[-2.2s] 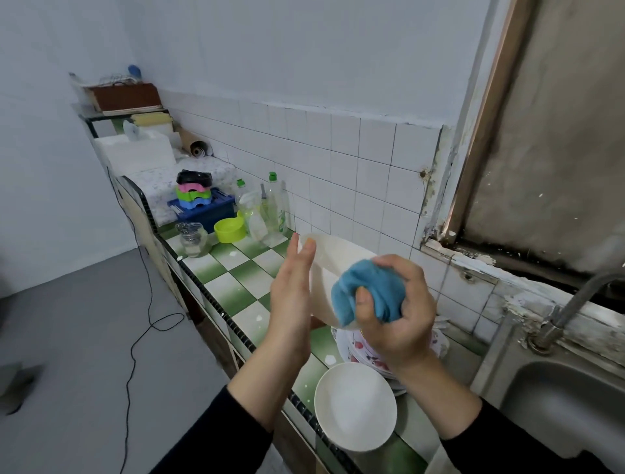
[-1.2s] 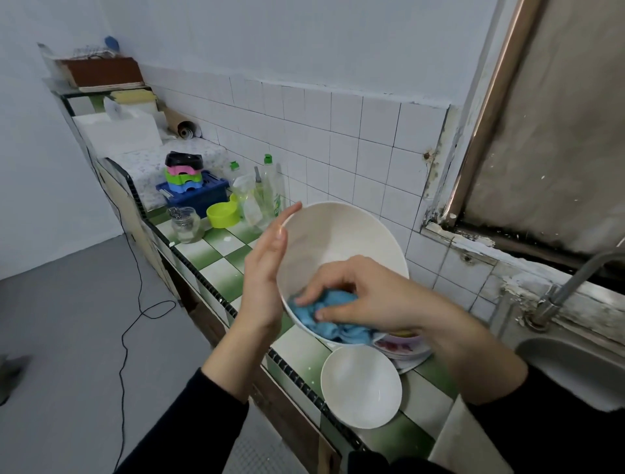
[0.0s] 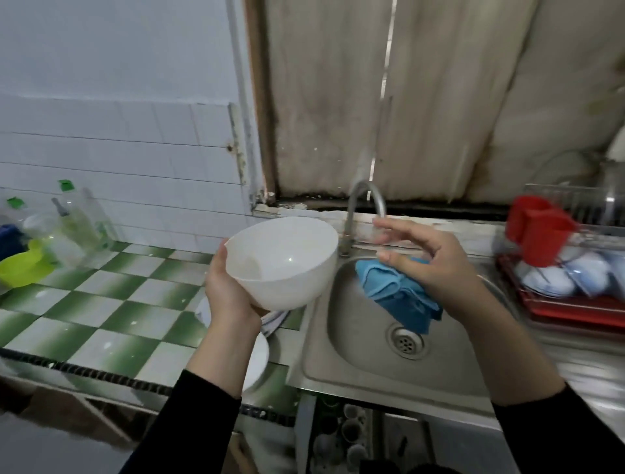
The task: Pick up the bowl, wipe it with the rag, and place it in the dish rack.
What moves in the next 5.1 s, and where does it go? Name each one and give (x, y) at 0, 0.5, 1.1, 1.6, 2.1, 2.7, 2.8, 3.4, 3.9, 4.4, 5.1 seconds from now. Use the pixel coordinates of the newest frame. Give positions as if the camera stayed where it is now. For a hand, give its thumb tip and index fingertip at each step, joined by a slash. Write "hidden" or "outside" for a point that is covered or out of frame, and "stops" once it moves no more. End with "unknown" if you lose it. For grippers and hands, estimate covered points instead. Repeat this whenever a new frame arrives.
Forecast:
large white bowl: (281, 262) outside outside outside outside outside outside outside hidden hidden hidden
large white bowl: (254, 360) (254, 360) (254, 360) (254, 360) (254, 360) (254, 360) (254, 360) (254, 360) (254, 360) (254, 360) (230, 358)
blue rag: (398, 291) outside outside outside outside outside outside outside (485, 368) (316, 350) (290, 338)
left hand: (231, 242)/(251, 242) (472, 280)/(501, 298) outside outside outside outside outside outside (447, 334)/(444, 315) (264, 369)/(263, 344) (228, 415)/(243, 381)
right hand: (373, 260)/(373, 221) (618, 386)/outside outside outside outside outside outside outside (473, 353)/(483, 319) (300, 332)/(293, 298) (268, 351)/(248, 367)

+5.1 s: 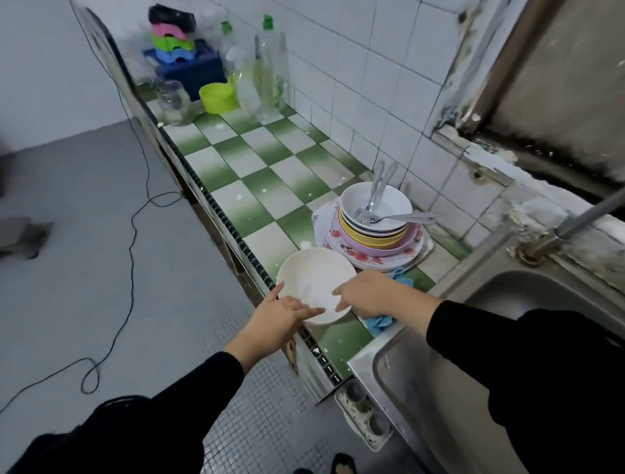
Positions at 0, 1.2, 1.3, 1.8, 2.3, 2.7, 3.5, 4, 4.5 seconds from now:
large white bowl: (315, 283) (457, 291) (504, 327) outside outside outside outside outside outside
blue rag: (385, 311) (554, 409) outside outside outside outside outside outside hidden
left hand: (287, 331)/(315, 314) (380, 301)/(447, 312) (423, 315)/(490, 330) (586, 440)/outside outside outside outside outside unknown
right hand: (354, 305)/(327, 304) (537, 355)/(519, 322) (586, 388)/(587, 353) outside outside outside outside outside unknown

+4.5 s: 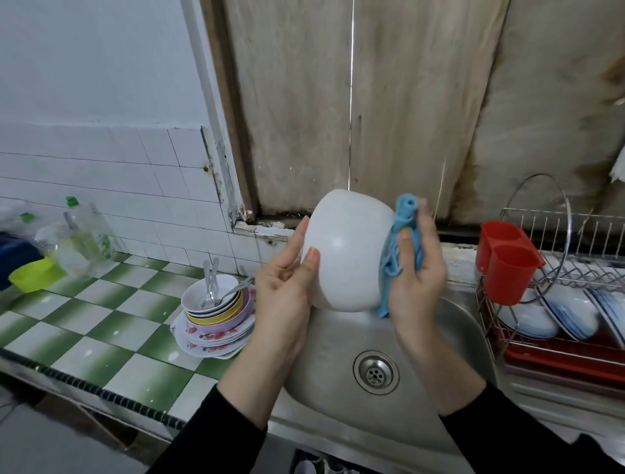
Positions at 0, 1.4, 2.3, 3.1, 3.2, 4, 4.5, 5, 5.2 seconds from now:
large white bowl: (350, 251) (349, 219) (348, 270) (337, 270) (337, 268) (324, 282) (318, 279) (324, 289) (309, 285)
blue rag: (400, 249) (355, 285) (390, 251) (392, 232) (399, 233) (311, 252) (280, 285) (282, 290) (281, 308)
left hand: (317, 253)/(310, 221) (294, 237)/(291, 212) (327, 248)/(331, 223) (293, 256)/(297, 232) (289, 247)/(290, 225) (291, 252)/(293, 218) (266, 242)/(281, 219) (267, 245)/(287, 224) (259, 239)/(281, 218)
right hand: (401, 232)/(415, 204) (348, 289)/(358, 257) (373, 238)/(373, 211) (387, 212)/(376, 211) (393, 206)/(382, 215) (308, 241)/(314, 216) (268, 277)/(268, 250) (270, 281)/(267, 259) (270, 317)/(258, 296)

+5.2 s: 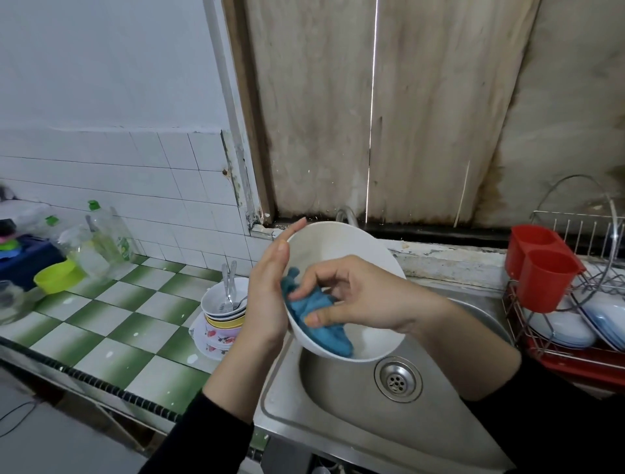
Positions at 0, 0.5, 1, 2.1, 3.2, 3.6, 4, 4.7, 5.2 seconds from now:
large white bowl: (344, 291) (332, 295) (337, 312) (331, 295) (327, 307) (314, 320) (336, 329) (312, 340) (301, 331)
blue rag: (315, 315) (357, 336) (332, 297) (326, 299) (335, 341) (315, 356) (301, 311) (330, 354) (324, 365)
left hand: (292, 244)/(313, 222) (280, 241)/(305, 231) (289, 252)/(310, 241) (276, 262)/(288, 242) (279, 269)/(289, 250) (267, 282)/(277, 267) (279, 291)/(290, 272) (267, 294)/(283, 282) (257, 287)/(271, 271)
right hand: (303, 324)/(293, 302) (345, 339)/(319, 333) (347, 292)/(320, 305) (306, 301)/(282, 286) (336, 339)/(314, 340) (307, 364)/(286, 358) (294, 306)/(290, 289) (326, 332)/(302, 339) (300, 368)/(280, 361)

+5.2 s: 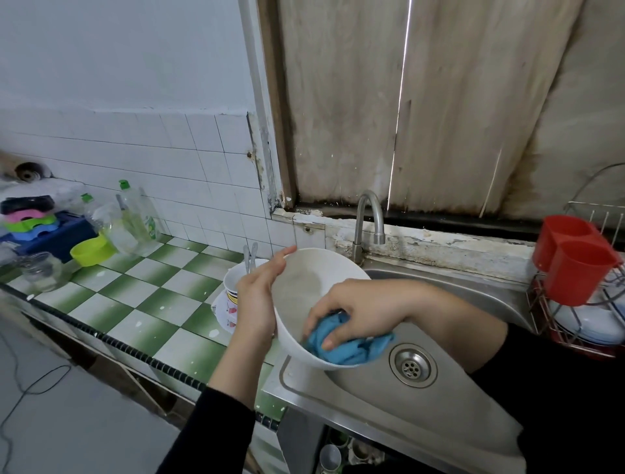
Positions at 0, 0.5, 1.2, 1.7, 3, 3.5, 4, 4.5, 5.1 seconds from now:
large white bowl: (324, 308) (339, 301) (337, 307) (315, 300) (321, 302) (331, 324) (300, 348) (305, 373) (355, 334)
blue rag: (346, 341) (304, 307) (327, 281) (335, 281) (343, 330) (303, 303) (341, 363) (335, 353) (468, 368)
left hand: (283, 264)/(297, 249) (287, 268)/(302, 248) (283, 262)/(304, 250) (268, 255)/(287, 245) (269, 266)/(281, 249) (275, 276)/(292, 262) (247, 295)/(266, 283) (260, 313)/(280, 307) (312, 297)/(321, 300)
right hand: (322, 341)/(304, 334) (297, 283)/(294, 265) (335, 275)/(302, 275) (333, 278)/(307, 274) (341, 341)/(324, 348) (296, 305)/(277, 289) (342, 354)/(312, 372) (341, 344)/(311, 347) (489, 367)/(476, 297)

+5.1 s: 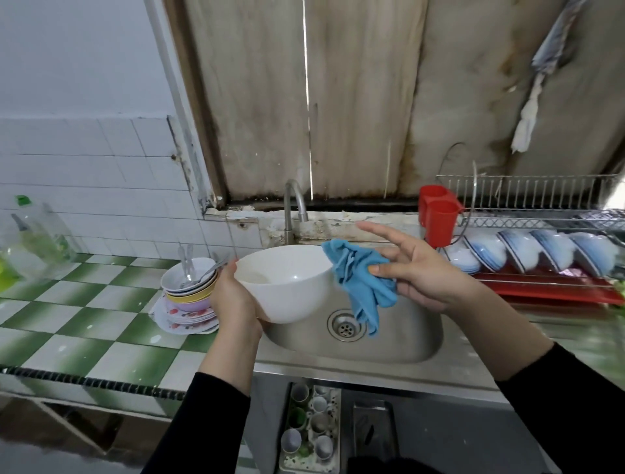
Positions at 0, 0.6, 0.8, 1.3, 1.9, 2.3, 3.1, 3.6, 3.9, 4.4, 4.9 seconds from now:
large white bowl: (285, 282) (494, 289) (565, 306) outside outside outside outside outside outside outside outside
blue rag: (362, 281) outside outside outside outside outside outside outside outside outside (455, 355)
left hand: (247, 258)/(255, 260) (424, 261)/(457, 271) (480, 268)/(524, 283) outside outside outside outside outside outside (575, 332)/(568, 293) (396, 352)/(389, 311)
right hand: (375, 277)/(361, 231) (579, 332)/(617, 252) outside outside outside outside outside outside outside outside (440, 349)/(448, 312)

